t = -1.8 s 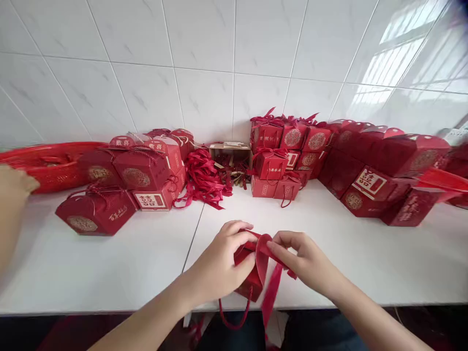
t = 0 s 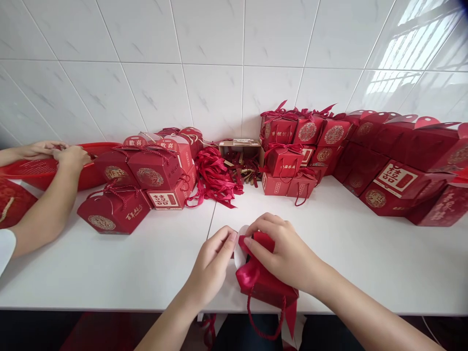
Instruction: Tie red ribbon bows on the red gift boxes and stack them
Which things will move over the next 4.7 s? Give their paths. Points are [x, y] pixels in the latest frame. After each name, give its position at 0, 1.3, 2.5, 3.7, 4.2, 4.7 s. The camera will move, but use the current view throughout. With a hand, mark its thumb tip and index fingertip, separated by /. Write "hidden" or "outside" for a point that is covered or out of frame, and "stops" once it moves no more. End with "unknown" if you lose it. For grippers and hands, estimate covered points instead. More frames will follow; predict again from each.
small red gift box with red cord handles: [269, 275] [272, 266] [277, 272] [294, 307] [285, 290] [269, 263]
red satin ribbon: [250, 271] [284, 254] [297, 249] [290, 195] [278, 200] [269, 248]
left hand: [239, 233]/[234, 253] [252, 244]/[239, 256] [196, 205]/[206, 200] [302, 190]/[274, 182] [273, 189]/[275, 171] [191, 246]/[201, 237]
right hand: [249, 239]/[246, 242] [303, 246]/[302, 243] [379, 227]/[365, 228] [313, 182]/[298, 186] [310, 209]/[290, 205] [356, 262]/[352, 263]

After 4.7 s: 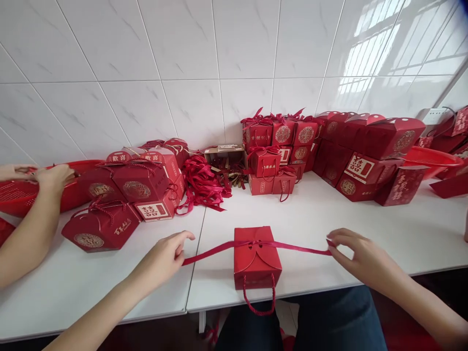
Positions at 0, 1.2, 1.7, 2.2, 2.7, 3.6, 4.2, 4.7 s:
small red gift box with red cord handles: [257, 257] [265, 261] [270, 265] [274, 261] [272, 261] [270, 255] [270, 256] [277, 249]
red satin ribbon: [256, 244] [263, 246] [264, 240] [265, 232] [266, 242] [265, 242] [264, 244] [262, 236]
left hand: [182, 252]/[192, 243] [246, 249]/[254, 259] [254, 247]/[269, 238] [250, 245]/[265, 238] [257, 245]/[261, 252] [258, 234]/[253, 245] [244, 233]/[238, 240] [251, 231]/[253, 221]
right hand: [330, 244]/[329, 246] [288, 230]/[288, 247] [258, 244]/[262, 254] [268, 247]/[271, 248] [270, 251]/[268, 255] [282, 240]/[286, 246] [293, 254]/[297, 261] [277, 280]/[262, 251]

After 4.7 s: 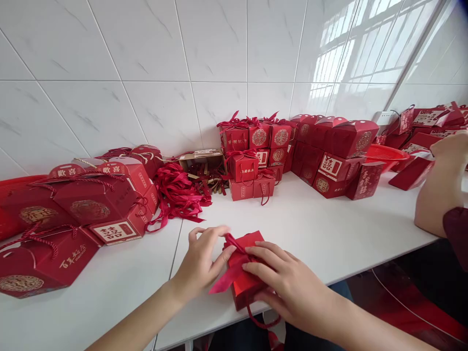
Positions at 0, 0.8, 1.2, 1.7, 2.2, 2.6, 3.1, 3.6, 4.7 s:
small red gift box with red cord handles: [249, 272] [282, 181] stops
red satin ribbon: [235, 255] [281, 169] [281, 170] [281, 170] [281, 170] hidden hidden hidden hidden
small red gift box with tied bow and gold lettering: [244, 167] [244, 167] [244, 167] [244, 167] [246, 159] [286, 155] [281, 161] stops
red satin ribbon: hidden hidden hidden hidden hidden hidden hidden [193, 216] [199, 233]
left hand: [228, 246]/[230, 234] [198, 236]/[198, 211] [200, 245]/[205, 216] [202, 249]/[208, 219] [202, 248]/[209, 219] [202, 245]/[207, 218] [203, 245]/[207, 219] [202, 233]/[204, 223] [195, 242]/[207, 236]
right hand: [256, 299]/[240, 268] [282, 182]/[278, 175] [285, 186]/[284, 183] [258, 186]/[266, 171] [240, 169]/[259, 149] [277, 166]/[303, 149] [273, 170]/[297, 156] [272, 162]/[295, 148] [234, 250]/[213, 221]

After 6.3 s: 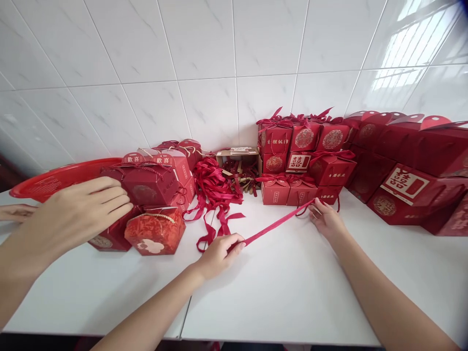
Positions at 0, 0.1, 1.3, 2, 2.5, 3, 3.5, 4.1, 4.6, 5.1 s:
orange-red patterned gift box with gold cord handles: [156, 231] [156, 231] [243, 280] [276, 295] [268, 290] [262, 281] [261, 280] [271, 300] [268, 304] [271, 291]
red satin ribbon: [272, 226] [272, 226] [304, 255] [328, 299] outside [344, 348] [345, 350] [335, 350] [315, 340] [371, 314]
left hand: [243, 243]/[243, 251] [242, 243]/[242, 250] [232, 313]/[210, 233] [275, 271]/[278, 275] [240, 261]/[240, 269] [240, 244]/[240, 244] [245, 246]/[254, 241] [270, 264]/[284, 262] [274, 238]/[284, 242] [247, 272]/[249, 253]
right hand: [312, 198]/[314, 200] [316, 198]/[319, 200] [330, 223]/[330, 224] unknown

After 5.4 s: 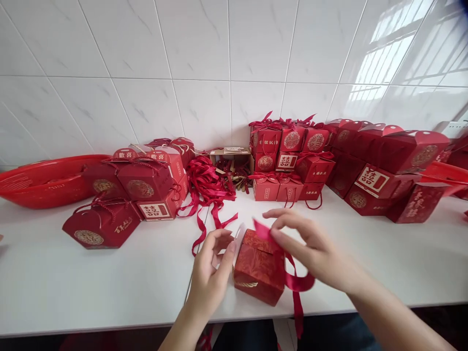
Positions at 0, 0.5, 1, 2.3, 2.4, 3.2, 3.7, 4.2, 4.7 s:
orange-red patterned gift box with gold cord handles: [260, 267] [256, 269] [260, 271] [265, 265] [267, 268] [266, 267] [266, 267] [266, 267] [266, 281]
red satin ribbon: [298, 281] [283, 279] [288, 276] [281, 250] [282, 249] [266, 250] [270, 246] [269, 248] [271, 254]
left hand: [234, 242]/[232, 235] [230, 243]/[233, 238] [239, 227]/[240, 242] [247, 248]/[228, 263] [246, 249]/[225, 266] [236, 278]/[237, 284] [226, 241]/[228, 239] [205, 226]/[207, 219] [242, 188]/[245, 184]
right hand: [273, 231]/[273, 245] [253, 241]/[253, 253] [245, 233]/[249, 243] [296, 239]/[307, 260] [295, 237]/[308, 257] [303, 273]/[311, 301] [315, 255]/[311, 239] [336, 238]/[320, 238] [317, 185]/[311, 182]

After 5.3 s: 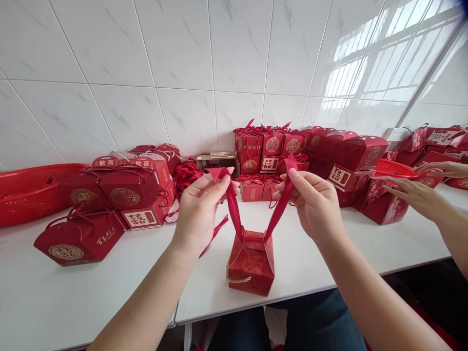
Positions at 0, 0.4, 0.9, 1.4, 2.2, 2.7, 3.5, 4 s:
red satin ribbon: [253, 238] [258, 179] [259, 186] [257, 187] [254, 245] [253, 246] [254, 250] [258, 238]
left hand: [229, 178]/[232, 170] [260, 182]/[246, 163] [255, 192]/[251, 179] [243, 187]/[247, 173] [211, 240]/[211, 236] [244, 244]/[238, 237] [238, 268]/[234, 280] [250, 242]/[259, 246]
right hand: [291, 170]/[285, 180] [261, 184]/[257, 190] [279, 179]/[270, 183] [278, 194]/[260, 193] [314, 228]/[313, 216] [267, 251]/[275, 242] [285, 241]/[289, 253] [275, 230]/[267, 233]

